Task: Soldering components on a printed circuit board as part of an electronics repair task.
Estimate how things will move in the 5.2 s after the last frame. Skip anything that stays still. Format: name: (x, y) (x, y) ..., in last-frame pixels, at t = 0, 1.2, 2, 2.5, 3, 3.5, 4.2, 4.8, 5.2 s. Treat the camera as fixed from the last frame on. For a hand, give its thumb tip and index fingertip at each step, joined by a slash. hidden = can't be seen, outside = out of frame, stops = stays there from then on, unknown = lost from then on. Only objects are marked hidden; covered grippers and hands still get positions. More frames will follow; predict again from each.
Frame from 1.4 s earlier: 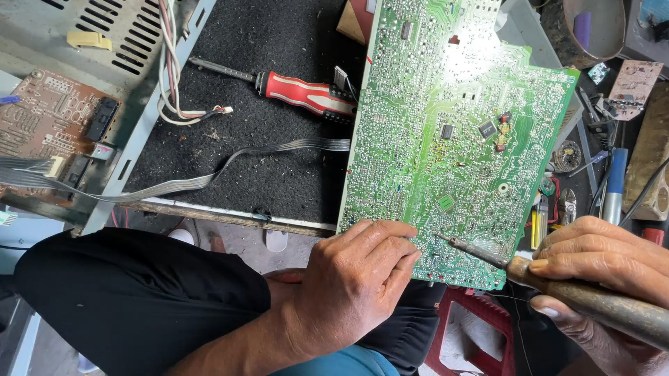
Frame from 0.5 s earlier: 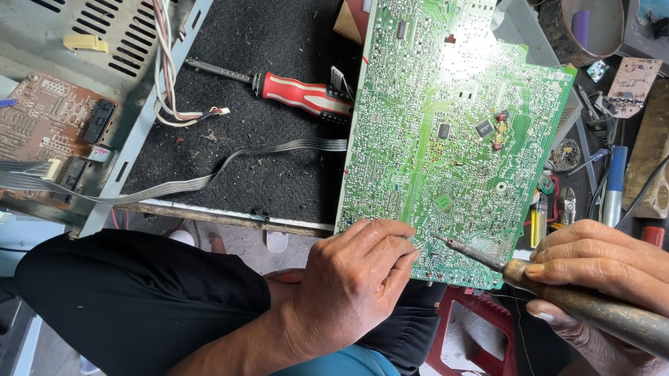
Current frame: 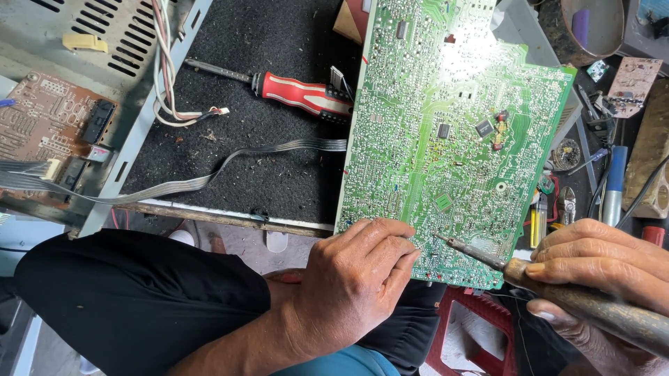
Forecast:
wooden-handled soldering iron: (552, 289) (550, 289) (551, 293) (644, 325) (444, 350) outside (549, 316) (540, 305) (540, 316)
red solder wire spool: hidden hidden hidden (383, 286) (247, 322) (270, 305) (331, 178) (329, 170) (337, 173)
left hand: (415, 247)/(411, 254) (415, 245)/(411, 252) (412, 245)/(412, 252) (416, 256)/(413, 261) (284, 281)/(272, 278) (305, 271)/(298, 269) (366, 153)/(361, 154) (364, 145)/(356, 144) (364, 151)/(355, 146)
right hand: (532, 313)/(532, 273) (531, 315)/(527, 274) (528, 319)/(527, 279) (646, 353)/(631, 312) outside/(475, 351) outside (571, 338)/(574, 318) (558, 331)/(570, 314) (640, 319)/(623, 302)

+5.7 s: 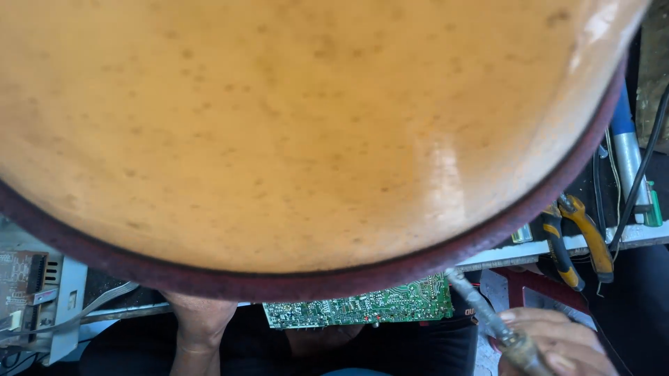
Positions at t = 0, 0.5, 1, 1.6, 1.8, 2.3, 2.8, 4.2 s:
wooden-handled soldering iron: (520, 350) (481, 338) (475, 326) (469, 322) (471, 322) outside (614, 209) (641, 304)
red solder wire spool: (205, 257) (201, 256) (196, 256) (196, 254) (196, 254) (197, 255) (195, 255) (189, 261)
left hand: (234, 235)/(219, 241) (231, 222)/(221, 214) (228, 223)/(216, 214) (228, 222)/(217, 212) (227, 222)/(216, 212) (228, 223)/(216, 213) (226, 221)/(214, 211) (220, 228)/(206, 218)
right hand: (528, 355)/(541, 343) (480, 368)/(483, 330) (477, 354)/(492, 321) (477, 351)/(490, 318) (483, 341)/(488, 313) (656, 303)/(653, 312) (569, 166)/(605, 171) (654, 349)/(653, 295)

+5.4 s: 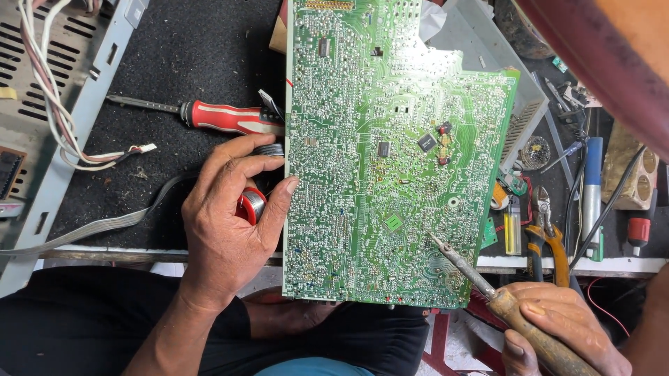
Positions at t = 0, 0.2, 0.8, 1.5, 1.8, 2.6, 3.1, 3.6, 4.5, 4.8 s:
wooden-handled soldering iron: (507, 307) (506, 307) (507, 307) (506, 306) (507, 307) (507, 309) (502, 308) (500, 308) (502, 308) (532, 325)
right hand: (510, 324)/(524, 303) (510, 322)/(523, 304) (511, 322)/(524, 303) (511, 322)/(525, 302) (513, 320)/(525, 303) (510, 326)/(527, 306) (504, 324)/(520, 305) (501, 326)/(520, 308) (504, 323)/(520, 306) (532, 348)/(538, 317)

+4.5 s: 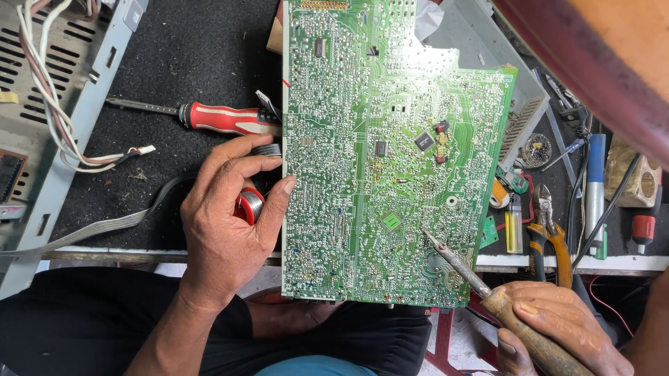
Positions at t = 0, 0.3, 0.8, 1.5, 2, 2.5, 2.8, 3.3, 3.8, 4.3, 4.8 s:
wooden-handled soldering iron: (502, 307) (533, 324) (563, 278) (518, 259) (517, 252) (510, 260) (504, 261) (497, 244) (493, 245) (498, 251) (495, 252)
red solder wire spool: (249, 206) (248, 207) (250, 206) (261, 211) (255, 211) (258, 217) (253, 227) (255, 220) (249, 221) (244, 219) (239, 215)
large green circuit board: (386, 162) (386, 162) (386, 162) (389, 199) (387, 218) (383, 205) (380, 196) (377, 188) stops
left hand: (290, 177)/(275, 165) (289, 178)/(276, 164) (288, 176)/(276, 165) (302, 190)/(291, 171) (299, 195)/(286, 166) (303, 207)/(296, 182) (296, 218)/(292, 179) (294, 210)/(288, 146) (289, 214)/(281, 149) (289, 219)/(280, 152) (286, 226)/(283, 158)
right hand: (504, 322)/(520, 305) (533, 348)/(540, 316) (546, 293)/(587, 293) (489, 293)/(519, 268) (491, 292)/(515, 265) (463, 287)/(510, 271) (457, 284)/(505, 273) (459, 268)/(497, 253) (462, 277)/(493, 256) (459, 276)/(499, 266) (455, 274)/(500, 267)

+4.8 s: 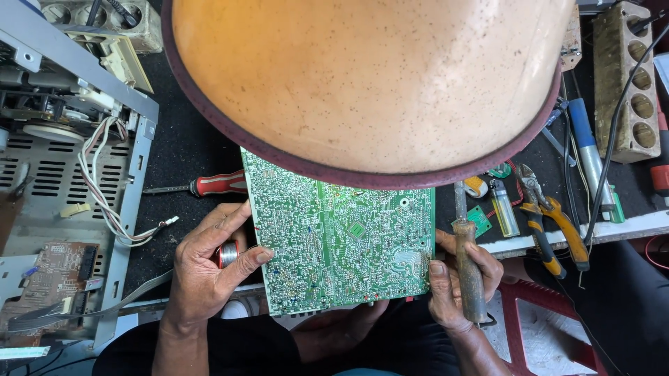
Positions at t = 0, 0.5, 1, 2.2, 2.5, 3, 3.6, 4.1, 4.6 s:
red solder wire spool: (229, 252) (228, 253) (226, 256) (224, 257) (224, 257) (224, 257) (221, 258) stops
large green circuit board: (342, 209) (339, 209) (337, 202) (337, 195) stops
left hand: (268, 253)/(254, 203) (268, 260)/(252, 211) (268, 261)/(252, 210) (268, 264)/(251, 211) stops

